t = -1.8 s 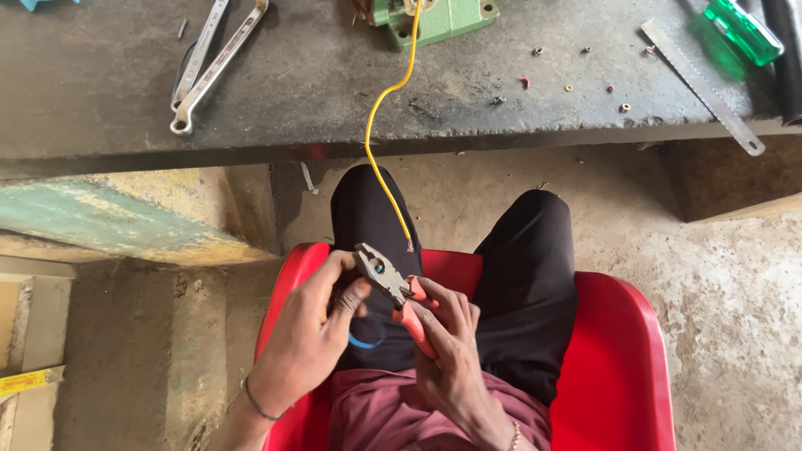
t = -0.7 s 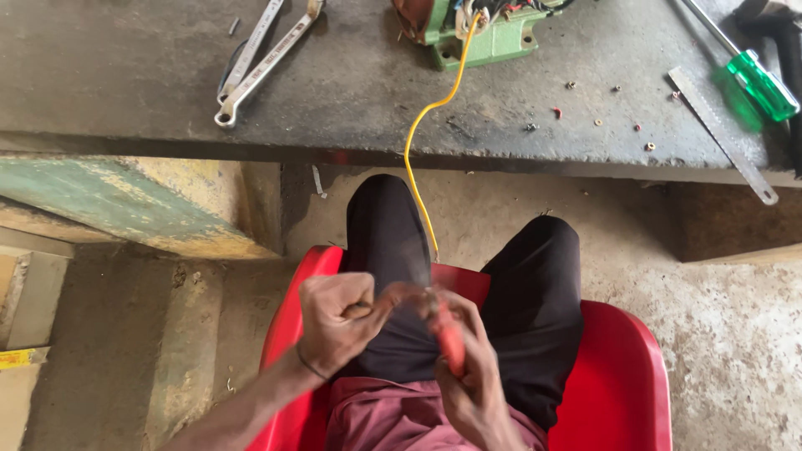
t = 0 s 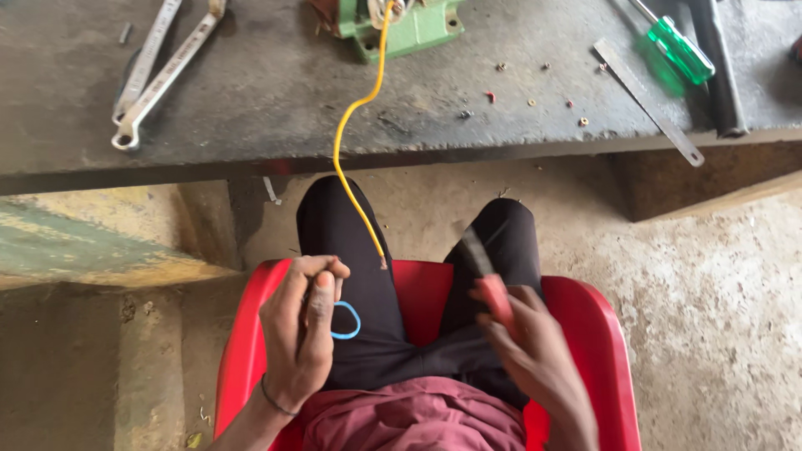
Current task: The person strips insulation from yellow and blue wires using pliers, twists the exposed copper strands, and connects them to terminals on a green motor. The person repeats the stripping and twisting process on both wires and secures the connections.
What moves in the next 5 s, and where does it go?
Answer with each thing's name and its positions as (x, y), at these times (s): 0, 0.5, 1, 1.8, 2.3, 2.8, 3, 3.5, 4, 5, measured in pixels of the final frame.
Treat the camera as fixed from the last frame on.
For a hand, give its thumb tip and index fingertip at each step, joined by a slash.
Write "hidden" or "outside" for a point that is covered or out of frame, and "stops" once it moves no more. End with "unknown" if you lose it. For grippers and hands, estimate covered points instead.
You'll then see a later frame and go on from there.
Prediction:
red-handled pliers: (489, 281) (439, 305) stops
short blue wire: (348, 321) (389, 342) (427, 361) (438, 327) (442, 326) (463, 332) (456, 352) (454, 333) (440, 346) (436, 367)
left hand: (338, 287)/(350, 282) (398, 304)/(390, 297) (412, 328)/(403, 309) (448, 349)/(427, 347) (450, 354)/(431, 351) (464, 342)/(461, 329) (459, 333)/(451, 331) (456, 345)/(445, 340) (448, 334)/(436, 333) (446, 337)/(439, 338)
right hand: (496, 329)/(490, 305) (424, 321)/(435, 288) (429, 334)/(431, 311) (475, 361)/(544, 282) (473, 359)/(547, 277) (479, 333)/(474, 326) (475, 335)/(475, 340) (462, 335)/(463, 331) (586, 271)/(569, 271) (449, 333)/(466, 322)

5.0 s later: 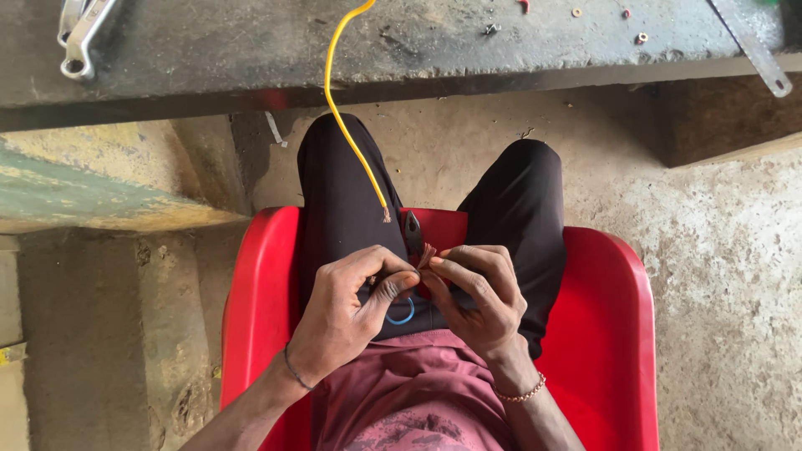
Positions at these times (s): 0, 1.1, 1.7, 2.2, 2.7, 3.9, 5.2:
short blue wire: (402, 308) (373, 281) (375, 263) (382, 263) (401, 281) hidden (419, 270)
left hand: (415, 276)/(409, 278) (397, 273)/(387, 265) (384, 262)/(372, 258) (390, 272)/(382, 267) (394, 281)/(389, 275) (365, 269)/(372, 260) (440, 318)/(451, 307)
right hand: (424, 273)/(440, 260) (401, 287)/(423, 254) (405, 279)/(411, 263) (424, 276)/(402, 268) (429, 271)/(423, 294) (395, 303)/(388, 259) (472, 327)/(462, 314)

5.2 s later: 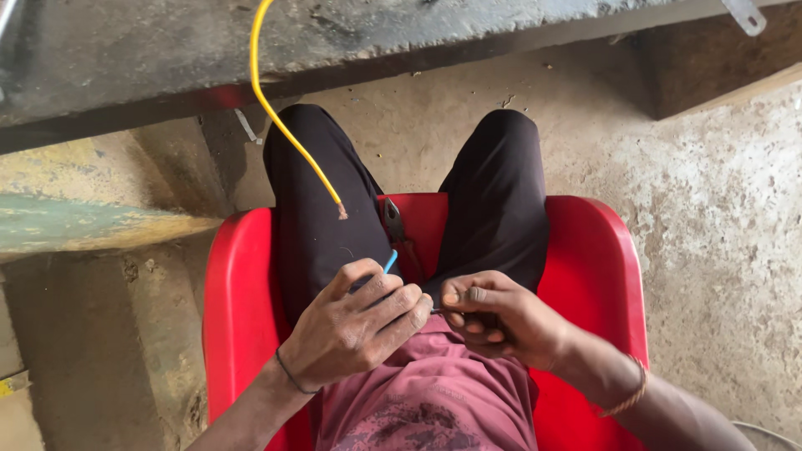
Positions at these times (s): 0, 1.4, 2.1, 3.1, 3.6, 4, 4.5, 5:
red-handled pliers: (400, 239) (400, 239) (400, 239) (384, 220) (380, 225) (421, 244) (418, 115) (433, 273)
short blue wire: (390, 264) (388, 276) (392, 304) (300, 253) (297, 271) (294, 250) (257, 266) (301, 271)
left hand: (415, 312)/(424, 300) (408, 321)/(420, 301) (385, 300)/(389, 292) (321, 237)/(310, 239) (313, 256)/(307, 248) (313, 246)/(299, 244) (282, 251)/(265, 247) (324, 253)/(308, 251)
right hand: (450, 317)/(442, 303) (453, 329)/(445, 313) (440, 289)/(444, 303) (365, 255)/(374, 200) (368, 233)/(385, 202) (427, 238)/(413, 226) (421, 209)/(406, 131) (467, 291)/(452, 265)

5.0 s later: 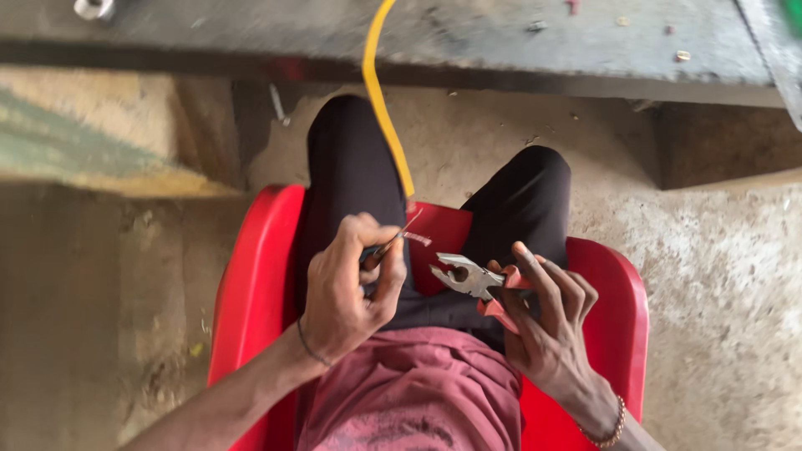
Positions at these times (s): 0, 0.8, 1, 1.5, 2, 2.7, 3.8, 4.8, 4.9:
red-handled pliers: (491, 286) (536, 287) (531, 287) (523, 338) (533, 306) (529, 338) (532, 300) (531, 312) (527, 308)
short blue wire: (375, 256) (434, 281) (427, 281) (457, 282) (415, 274) (439, 290) (415, 272) (417, 285) (416, 286)
left hand: (399, 243)/(387, 238) (455, 269)/(448, 261) (452, 268)/(445, 260) (461, 278)/(460, 265) (439, 263)/(433, 253) (468, 277)/(464, 264) (446, 261)/(437, 252) (445, 275)/(437, 261) (445, 277)/(437, 263)
right hand: (510, 311)/(502, 282) (515, 309)/(533, 284) (522, 306)/(526, 287) (557, 410)/(521, 370) (522, 334)/(523, 302) (552, 388)/(513, 344) (529, 334)/(524, 305) (536, 347)/(522, 317) (532, 346)/(517, 320)

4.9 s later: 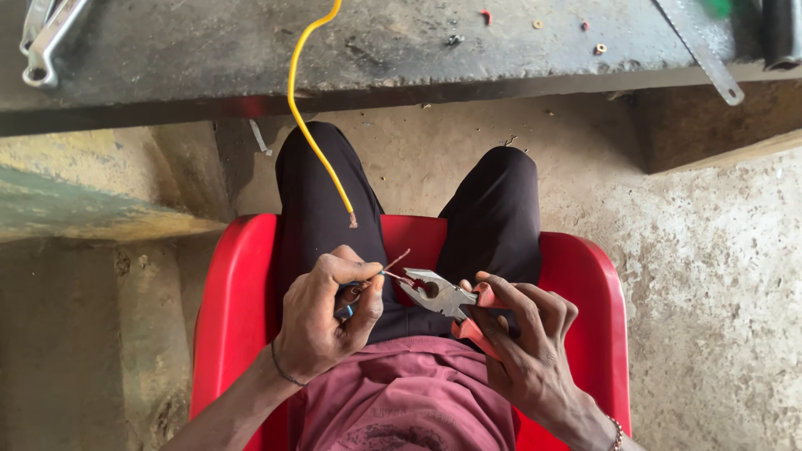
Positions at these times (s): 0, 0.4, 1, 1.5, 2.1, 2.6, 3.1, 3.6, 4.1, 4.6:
red-handled pliers: (466, 303) (497, 300) (462, 312) (485, 294) (465, 344) (478, 300) (466, 337) (469, 299) (487, 325) (472, 304)
short blue wire: (352, 293) (297, 265) (351, 293) (343, 290) (363, 298) (347, 291) (358, 305) (351, 298) (334, 299) (346, 310)
left hand: (382, 281)/(369, 269) (332, 253)/(314, 243) (384, 281)/(372, 266) (373, 275)/(361, 263) (389, 292)/(379, 281) (373, 282)/(362, 267) (388, 293)/(373, 278) (377, 284)/(362, 273) (360, 275)/(344, 263) (380, 296)/(363, 280)
right hand: (488, 340)/(467, 316) (506, 354)/(483, 312) (479, 334)/(471, 315) (499, 337)/(481, 302) (504, 413)/(464, 381) (487, 332)/(480, 300) (489, 385)/(469, 365) (481, 336)/(472, 302) (491, 353)/(483, 339) (482, 328)/(472, 308)

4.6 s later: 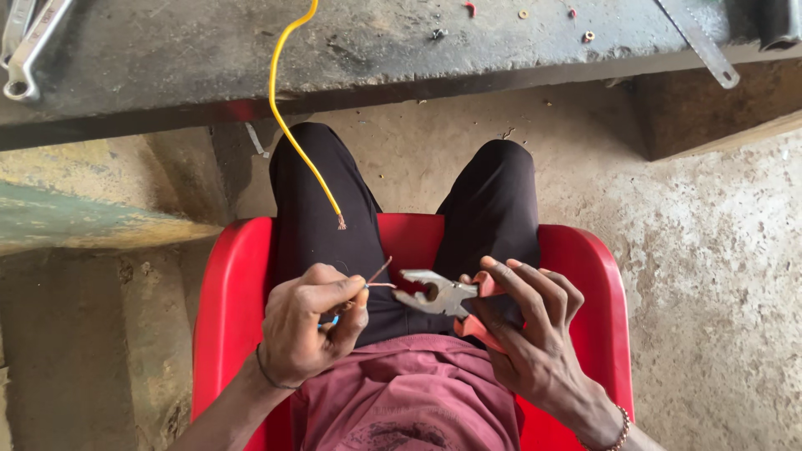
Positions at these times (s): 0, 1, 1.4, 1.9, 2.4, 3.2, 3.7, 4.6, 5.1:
red-handled pliers: (466, 299) (455, 310) (458, 313) (464, 306) (458, 333) (461, 309) (460, 318) (474, 316) (459, 313)
short blue wire: (336, 311) (334, 298) (343, 301) (331, 302) (340, 303) (341, 301) (332, 296) (294, 276) (327, 297)
left hand: (371, 296)/(352, 280) (363, 287)/(349, 272) (369, 289)/(356, 277) (360, 287)/(347, 273) (369, 289)/(358, 275) (371, 287)/(360, 272) (361, 283)/(350, 271) (324, 261)/(312, 253) (357, 287)/(346, 274)
right hand: (477, 323)/(466, 304) (478, 353)/(459, 325) (474, 346)/(472, 314) (486, 336)/(469, 305) (497, 397)/(459, 370) (481, 340)/(475, 316) (478, 356)/(456, 325) (506, 394)/(457, 346) (487, 348)/(467, 313)

